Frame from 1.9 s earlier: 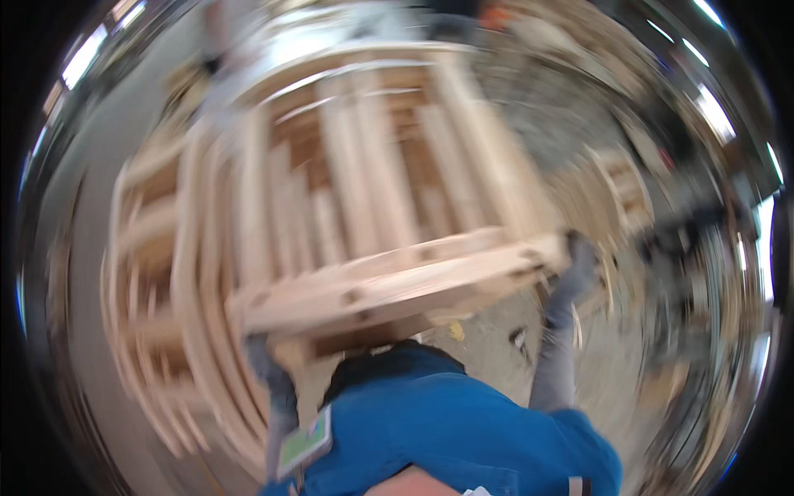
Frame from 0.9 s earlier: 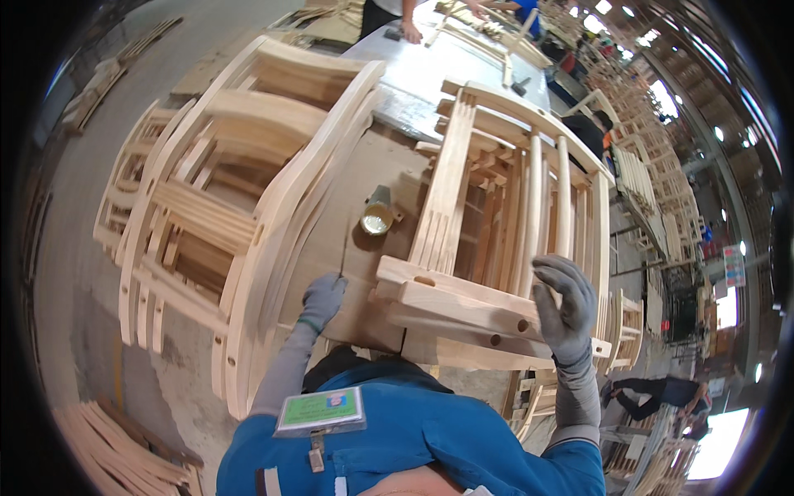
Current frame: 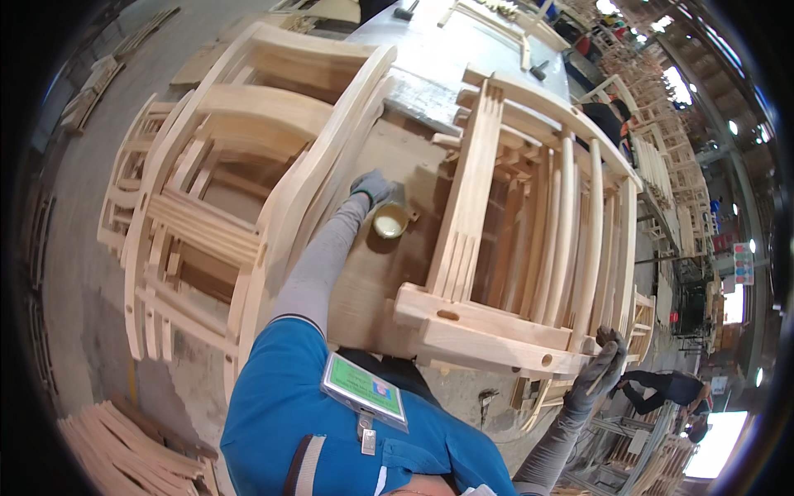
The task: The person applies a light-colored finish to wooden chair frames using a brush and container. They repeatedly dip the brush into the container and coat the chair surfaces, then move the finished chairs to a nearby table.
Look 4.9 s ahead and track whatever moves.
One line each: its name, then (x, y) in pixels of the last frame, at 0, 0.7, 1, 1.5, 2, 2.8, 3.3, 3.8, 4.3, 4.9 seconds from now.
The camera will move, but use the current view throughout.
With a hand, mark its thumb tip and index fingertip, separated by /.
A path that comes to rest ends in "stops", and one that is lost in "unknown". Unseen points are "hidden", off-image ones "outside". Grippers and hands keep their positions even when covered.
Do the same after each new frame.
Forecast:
thin wooden-handled brush: (604, 370) (583, 366) (588, 372) (668, 362) (648, 318) (624, 107) (595, 79) (595, 80) (668, 290) (607, 308)
round finish cup with flat metal handle: (390, 219) (385, 196) (399, 152) (562, 318) (573, 328) (491, 267) (455, 259) (462, 261) (544, 289) (561, 338)
left hand: (397, 185)/(380, 181) (364, 177)/(368, 168) (355, 123)/(416, 126) (543, 277)/(570, 267) (562, 290)/(585, 287) (454, 228)/(494, 219) (414, 225)/(455, 211) (422, 227)/(463, 213) (517, 256)/(544, 244) (542, 298)/(570, 290)
right hand: (613, 344)/(609, 332) (598, 336)/(602, 327) (592, 339)/(610, 326) (669, 366)/(676, 355) (650, 321)/(645, 309) (629, 93)/(626, 96) (582, 76)/(582, 79) (582, 76)/(582, 80) (647, 303)/(661, 285) (637, 304)/(618, 293)

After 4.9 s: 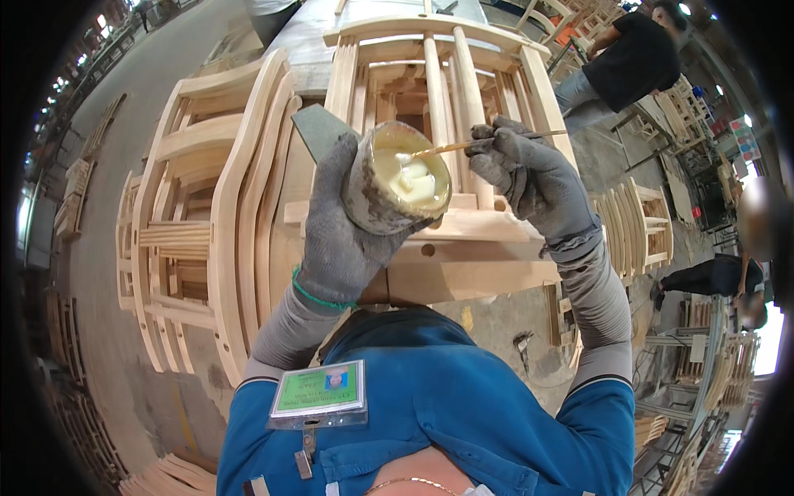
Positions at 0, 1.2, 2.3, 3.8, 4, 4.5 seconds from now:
thin wooden-handled brush: (484, 144) (488, 166) (557, 134) (543, 20) (530, 15) (580, 60)
round finish cup with flat metal handle: (398, 179) (333, 190) (509, 152) (382, 131) (386, 137) (445, 143)
left hand: (331, 141)/(399, 134) (260, 175)/(319, 145) (465, 107)/(507, 115) (331, 111)/(374, 102) (333, 117)/(376, 107) (411, 110)/(439, 112)
right hand: (521, 124)/(492, 125) (451, 194)/(459, 183) (584, 118)/(565, 119) (532, 9)/(536, 9) (524, 9)/(529, 11) (613, 50)/(607, 50)

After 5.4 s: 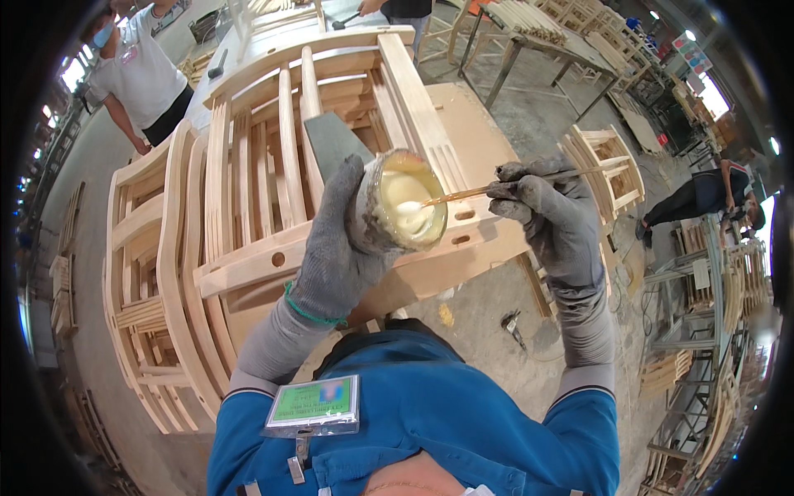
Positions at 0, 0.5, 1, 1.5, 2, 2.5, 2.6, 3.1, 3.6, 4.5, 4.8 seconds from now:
thin wooden-handled brush: (515, 185) (526, 191) (539, 196) (517, 181) (540, 188) (546, 163) (553, 155) (464, 105) (257, 351) outside (202, 481)
round finish cup with flat metal handle: (401, 202) (400, 200) (362, 192) (351, 191) (336, 190) (290, 195) (282, 191) (187, 358) (227, 437) outside outside
left hand: (348, 166)/(396, 156) (333, 162)/(396, 155) (300, 166)/(359, 151) (294, 169)/(344, 153) (277, 167)/(334, 151) (223, 191)/(277, 152) (216, 199)/(264, 156) (161, 379)/(158, 334) (204, 444)/(202, 417) outside outside
right hand: (531, 176)/(524, 168) (557, 182)/(538, 181) (547, 182)/(544, 185) (492, 195)/(499, 191) (526, 188)/(532, 185) (573, 155)/(565, 161) (577, 146)/(567, 155) (505, 92)/(499, 91) (257, 349)/(250, 337) outside (202, 482)/(191, 474)

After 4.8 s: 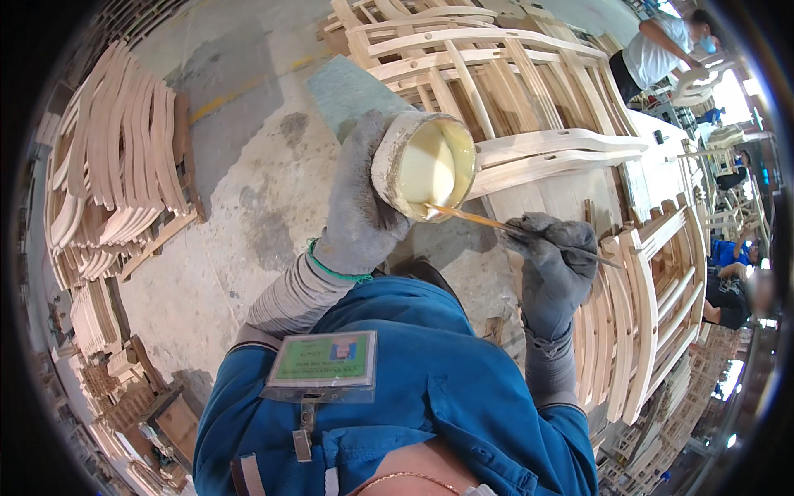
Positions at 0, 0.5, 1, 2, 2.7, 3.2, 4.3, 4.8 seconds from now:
thin wooden-handled brush: (521, 233) (526, 184) (545, 164) (505, 169) (501, 154) (509, 151) (419, 41) (463, 21)
round finish cup with flat metal handle: (423, 166) (429, 128) (414, 93) (344, 64) (345, 65) (360, 76) (387, 15) (316, 12)
left hand: (425, 201)/(387, 112) (416, 134)/(402, 91) (391, 78)/(397, 69) (324, 49)/(334, 47) (337, 64)/(331, 47) (360, 68)/(358, 57) (386, 36)/outside (322, 15)/(314, 7)
right hand: (538, 245)/(554, 231) (542, 186)/(542, 178) (547, 163)/(545, 160) (498, 155)/(497, 168) (491, 142)/(495, 156) (497, 147)/(502, 148) (421, 40)/(435, 40) (451, 21)/(455, 23)

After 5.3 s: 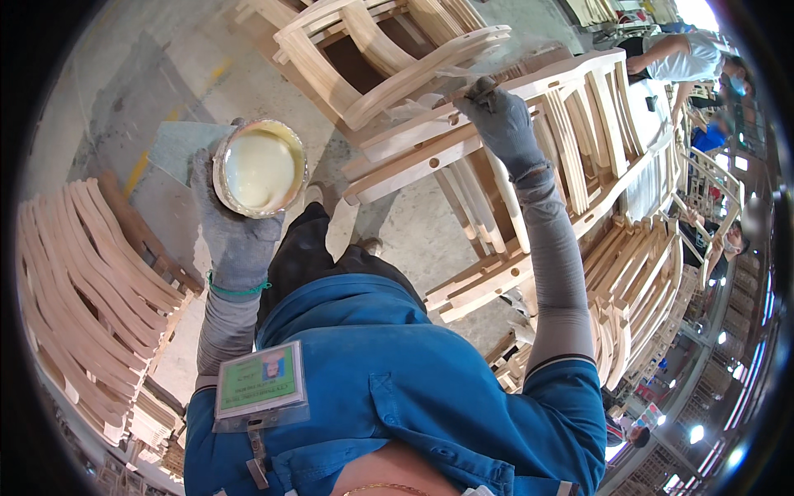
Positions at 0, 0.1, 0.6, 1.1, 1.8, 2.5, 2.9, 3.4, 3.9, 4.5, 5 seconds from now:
thin wooden-handled brush: (479, 95) (481, 94) (484, 99) (572, 279) (532, 301) (539, 295) (586, 299) (501, 280) (576, 228) (601, 92) (578, 98)
round finish cup with flat metal handle: (261, 169) (261, 168) (259, 152) (320, 111) (361, 118) (335, 110) (428, 124) (441, 87) (509, 101) (432, 65) (385, 68)
left hand: (279, 180)/(233, 142) (283, 180)/(234, 139) (280, 173)/(239, 121) (277, 77)/(331, 70) (337, 68)/(384, 73) (276, 61)/(345, 59) (380, 48)/(450, 68) (380, 85)/(406, 21) (465, 49)/(503, 52) (436, 42)/(439, 45) (374, 39)/(393, 41)
right hand: (462, 102)/(471, 100) (465, 100)/(472, 98) (467, 102)/(474, 98) (581, 279)/(578, 277) (533, 297)/(536, 295) (536, 288)/(538, 284) (566, 288)/(592, 279) (489, 330)/(519, 295) (586, 242)/(585, 224) (601, 86)/(594, 86) (573, 95)/(572, 91)

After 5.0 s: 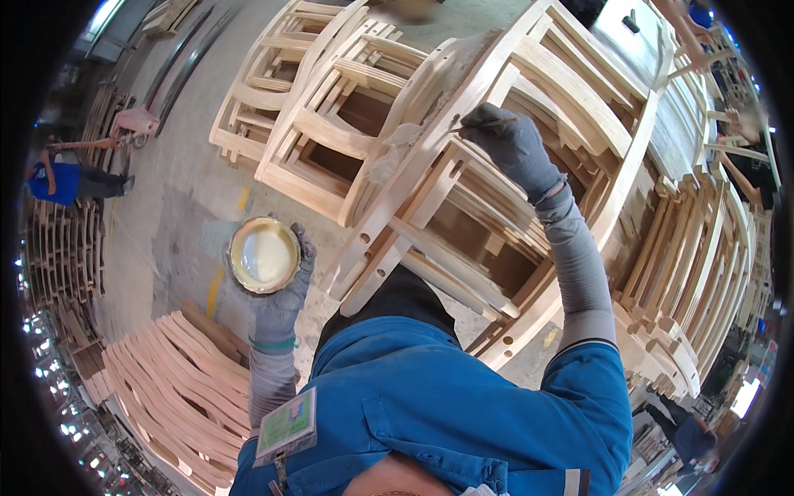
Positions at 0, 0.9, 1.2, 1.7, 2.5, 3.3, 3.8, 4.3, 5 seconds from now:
thin wooden-handled brush: (481, 125) (550, 223) (452, 355) (434, 391) (625, 278) (612, 240) (605, 248) (575, 292) (514, 435)
round finish cup with flat metal handle: (264, 255) (324, 240) (363, 264) (365, 287) (328, 213) (316, 204) (300, 211) (271, 228) (351, 310)
left hand: (239, 248)/(263, 223) (262, 227)/(313, 195) (290, 249)/(341, 207) (288, 262)/(352, 207) (279, 201)/(313, 181) (276, 203)/(288, 181) (278, 222)/(273, 192) (237, 230)/(255, 203) (320, 286)/(357, 280)
right hand: (471, 128)/(470, 121) (529, 214)/(537, 193) (437, 361)/(459, 355) (436, 408)/(450, 397) (622, 266)/(622, 272) (602, 237)/(610, 238) (596, 248)/(604, 252) (576, 290)/(570, 285) (513, 430)/(519, 430)

